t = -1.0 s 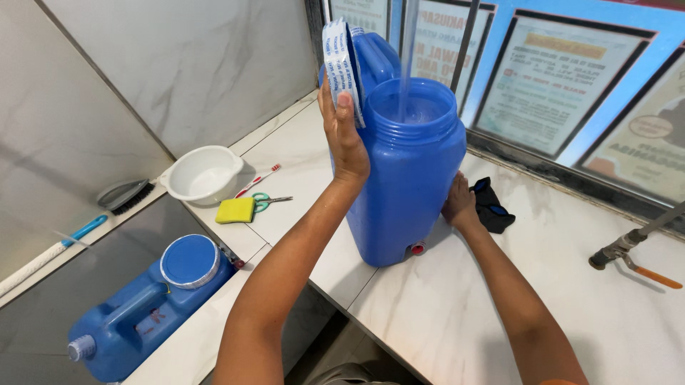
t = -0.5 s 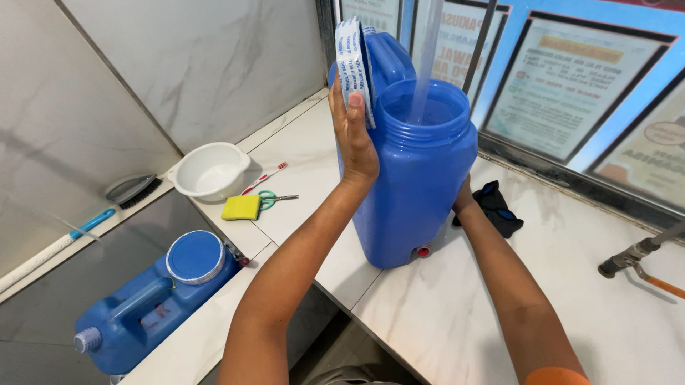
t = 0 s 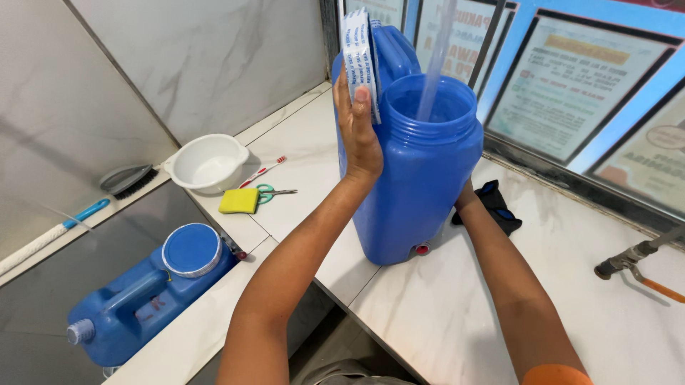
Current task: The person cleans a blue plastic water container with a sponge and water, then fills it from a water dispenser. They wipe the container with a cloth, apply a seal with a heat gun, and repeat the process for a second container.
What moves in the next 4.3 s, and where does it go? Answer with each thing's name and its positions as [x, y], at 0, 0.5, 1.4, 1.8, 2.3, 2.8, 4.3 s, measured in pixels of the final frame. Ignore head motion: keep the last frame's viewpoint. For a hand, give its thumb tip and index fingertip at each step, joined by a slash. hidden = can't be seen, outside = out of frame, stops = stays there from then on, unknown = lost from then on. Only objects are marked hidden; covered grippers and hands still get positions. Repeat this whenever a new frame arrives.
right hand: [430, 159]/[429, 144] [431, 160]/[432, 144] [428, 164]/[433, 146] [435, 178]/[440, 165] [441, 191]/[461, 163] [430, 163]/[432, 150] [441, 192]/[468, 172]

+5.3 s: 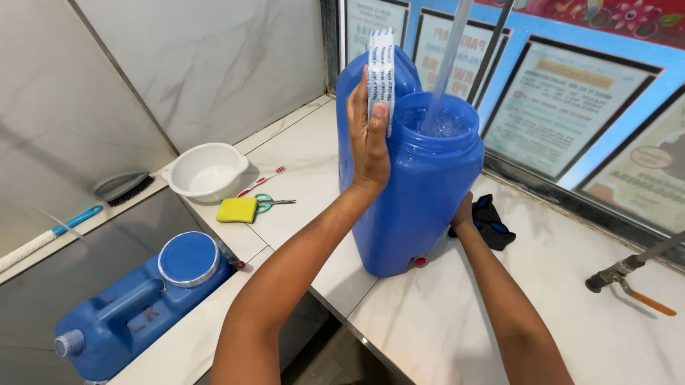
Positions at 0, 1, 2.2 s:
blue round lid with white printed seal: [381, 80] [416, 83] [442, 127]
left hand: [379, 107]/[366, 67] [418, 116]/[409, 69] [415, 114]/[397, 78]
right hand: [435, 186]/[436, 188] [451, 202]/[465, 182] [482, 76]/[459, 83]

